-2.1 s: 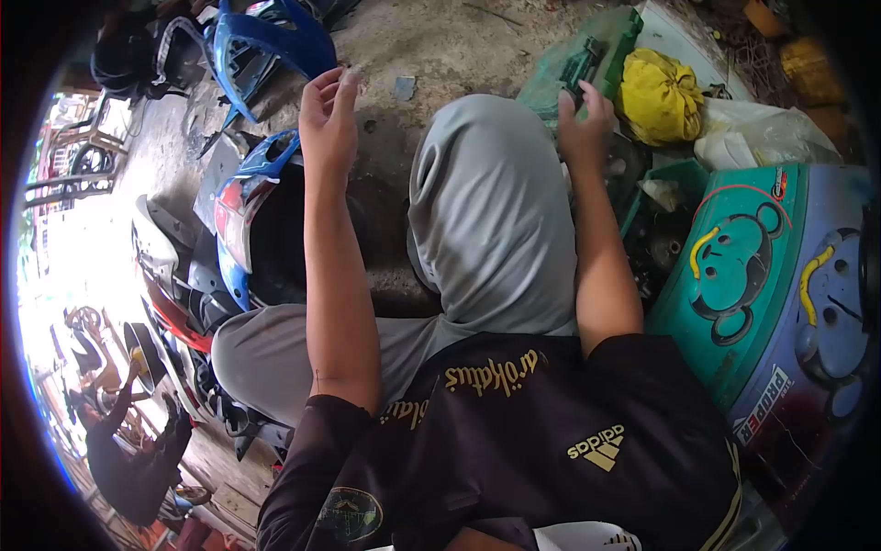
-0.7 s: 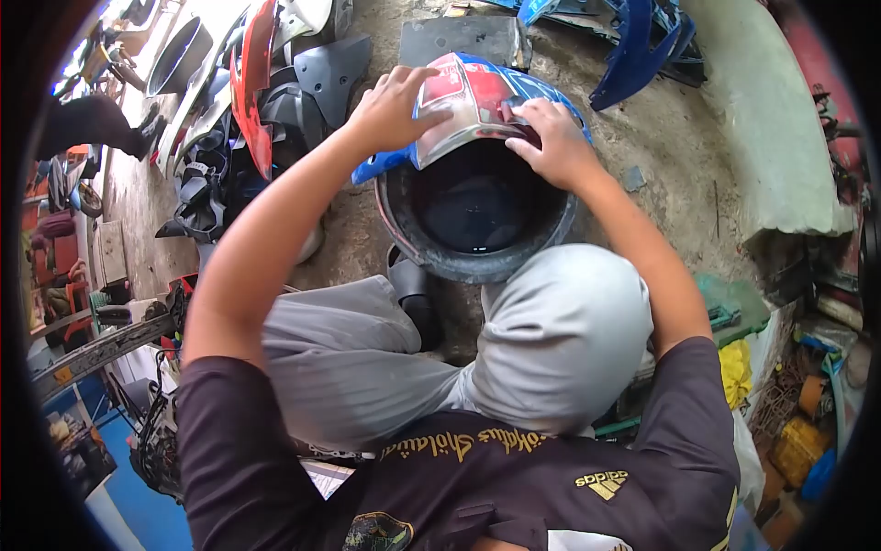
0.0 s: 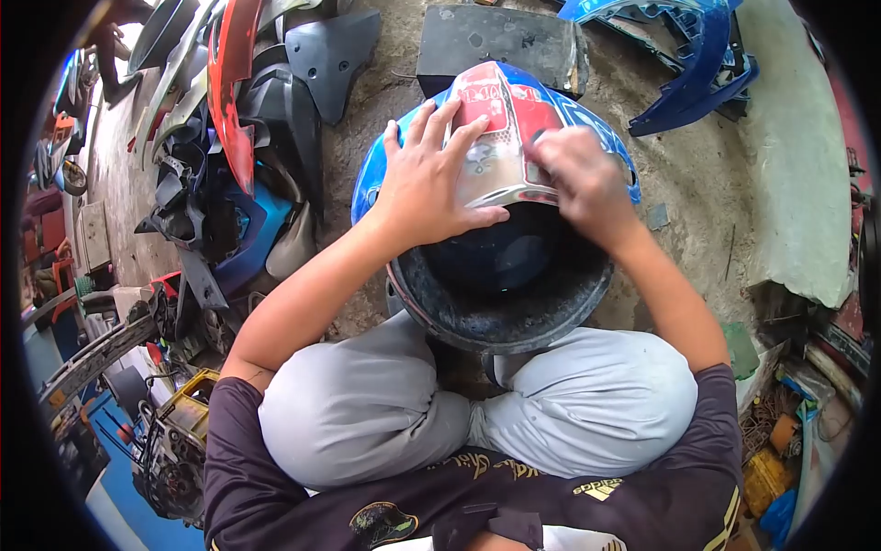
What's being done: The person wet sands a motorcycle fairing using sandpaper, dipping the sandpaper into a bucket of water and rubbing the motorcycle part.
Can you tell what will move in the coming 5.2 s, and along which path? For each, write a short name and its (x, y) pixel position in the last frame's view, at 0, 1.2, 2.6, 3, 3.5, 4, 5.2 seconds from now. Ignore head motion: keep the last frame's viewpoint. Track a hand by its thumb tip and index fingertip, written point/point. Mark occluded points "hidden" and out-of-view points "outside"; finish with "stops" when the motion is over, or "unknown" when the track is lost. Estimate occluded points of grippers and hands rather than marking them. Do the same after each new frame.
small folded sandpaper pad: (538, 146) (527, 126) (511, 155) (492, 110) (507, 142) (554, 155) (578, 186)
left hand: (495, 211)/(483, 119) (491, 213)/(481, 120) (497, 214)/(456, 125) (498, 212)/(457, 125) (496, 214)/(463, 117) (493, 214)/(483, 118) (493, 214)/(482, 118)
right hand: (547, 173)/(538, 155) (541, 145)/(529, 121) (532, 178)/(515, 156) (514, 124)/(491, 108) (529, 166)/(507, 142) (574, 183)/(554, 150) (583, 228)/(574, 186)

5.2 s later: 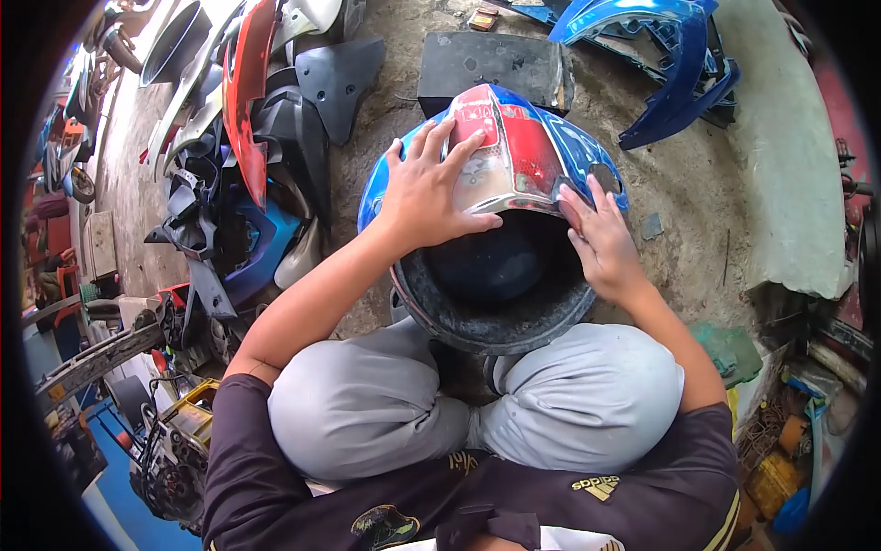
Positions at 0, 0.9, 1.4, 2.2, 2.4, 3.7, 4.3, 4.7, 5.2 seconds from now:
blue motorcycle fairing with red tail light: (498, 154) (495, 151) (496, 152) (500, 152) (503, 154) (519, 155) stops
small folded sandpaper pad: (566, 193) (511, 95) (501, 89) (547, 148) (578, 220) (580, 208) stops
left hand: (489, 221)/(476, 134) (489, 221)/(476, 135) (488, 221)/(477, 135) (490, 219)/(476, 133) (492, 218)/(476, 132) (512, 199)/(511, 119) stops
right hand: (572, 232)/(562, 193) (518, 111)/(512, 88) (510, 105)/(501, 83) (557, 177)/(549, 142) (588, 248)/(589, 209) (582, 220)/(579, 205) (585, 227)/(575, 204) (584, 223)/(576, 204) (585, 233)/(578, 213)

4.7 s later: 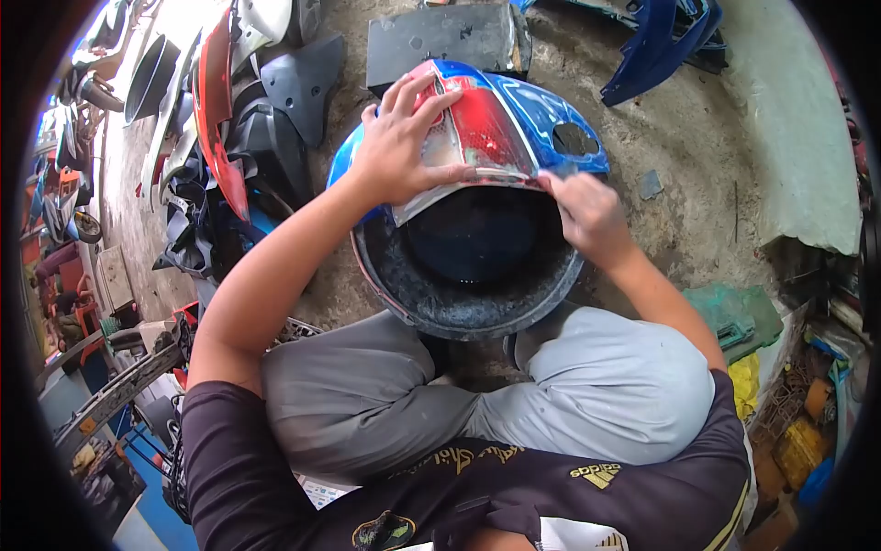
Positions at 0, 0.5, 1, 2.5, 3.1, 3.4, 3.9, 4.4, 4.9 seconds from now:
small folded sandpaper pad: (551, 178) (552, 179) (550, 159) (556, 183) (546, 174) (547, 176) (549, 172) stops
right hand: (554, 191)/(540, 171) (558, 201)/(545, 181) (548, 184)/(533, 162) (562, 212)/(542, 181) (547, 195)/(532, 177) (547, 193)/(545, 176) (544, 189)/(539, 175) stops

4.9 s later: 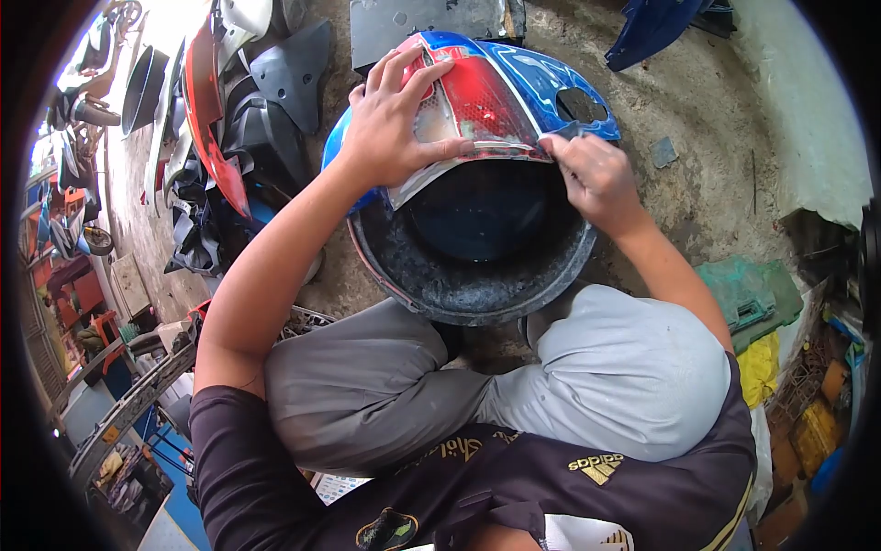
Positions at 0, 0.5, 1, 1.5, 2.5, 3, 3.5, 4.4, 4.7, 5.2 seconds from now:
small folded sandpaper pad: (556, 139) (556, 144) (557, 153) (555, 142) (561, 149) (558, 145) (560, 144) (554, 157) (550, 182) (563, 167)
left hand: (465, 149)/(447, 62) (470, 151)/(449, 62) (464, 148)/(446, 60) (468, 151)/(451, 62) (467, 151)/(448, 63) (467, 149)/(450, 62) (461, 147)/(447, 60) (453, 172)/(451, 69) stops
right hand: (554, 156)/(545, 139) (557, 160)/(544, 146) (559, 173)/(543, 153) (563, 168)/(545, 144) (564, 175)/(551, 157) (556, 165)/(545, 150) (564, 168)/(547, 152) (555, 169)/(546, 155) (556, 184)/(536, 173) (555, 186)/(545, 176)

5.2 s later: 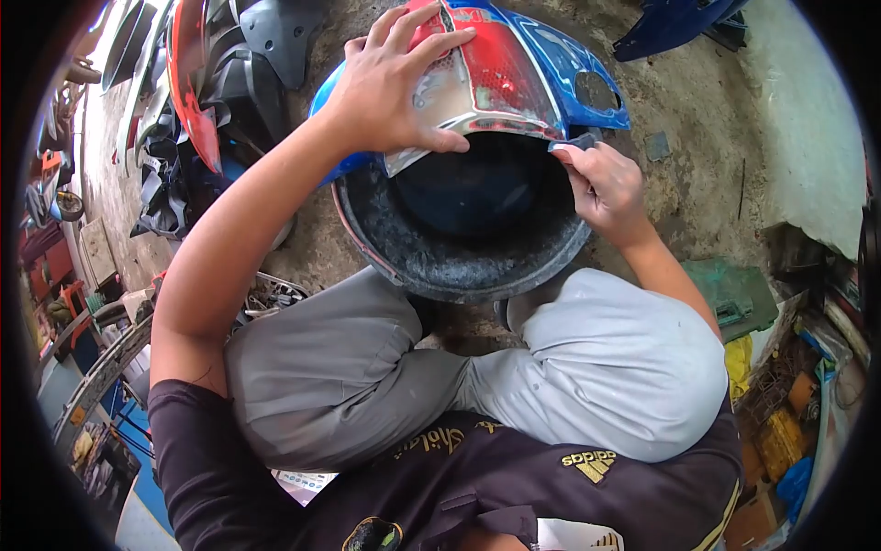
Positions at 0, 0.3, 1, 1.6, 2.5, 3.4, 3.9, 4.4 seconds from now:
small folded sandpaper pad: (575, 143) (576, 124) (576, 121) (575, 122) (577, 127) (567, 123) (574, 127) (566, 113)
left hand: (449, 136)/(472, 30) (481, 128)/(472, 26) (487, 120)/(468, 23) stops
right hand: (563, 162)/(557, 149) (574, 130)/(567, 115) (566, 134)/(558, 115) (566, 146)/(557, 124) (568, 146)/(560, 126) (565, 137)/(557, 120) (566, 142)/(558, 125) (562, 128)/(550, 110)

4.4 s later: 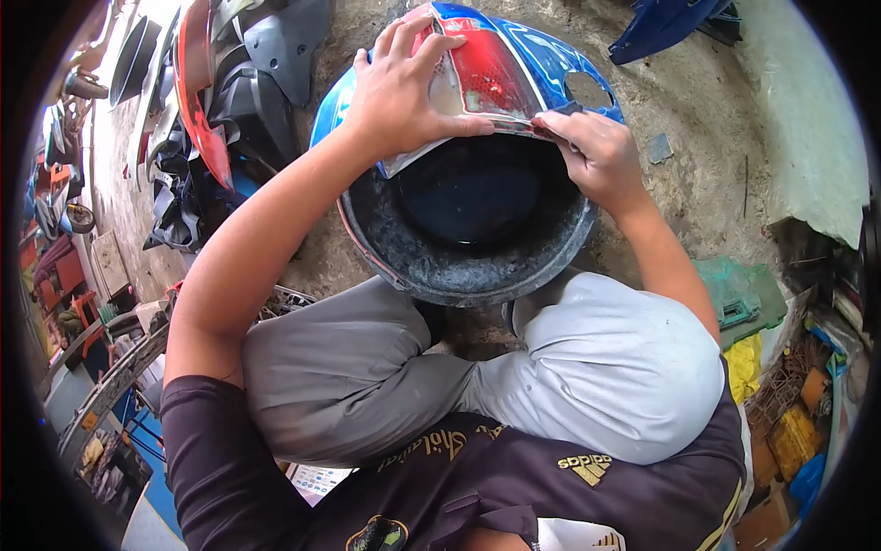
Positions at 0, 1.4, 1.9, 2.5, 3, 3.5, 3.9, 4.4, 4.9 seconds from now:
blue motorcycle fairing with red tail light: (471, 79) hidden (466, 77) (450, 86) (446, 83) (441, 88) (442, 90) (457, 76) (467, 78)
small folded sandpaper pad: (556, 120) (559, 129) (569, 128) (644, 93) (565, 164) (476, 179) (473, 215) (631, 104) (555, 127)
right hand: (554, 134)/(540, 118) (558, 144)/(550, 126) (563, 140)/(556, 126) (641, 103)/(620, 72) (568, 174)/(552, 157) (478, 190)/(473, 181) (480, 224)/(469, 217) (620, 121)/(615, 105) (558, 136)/(550, 122)

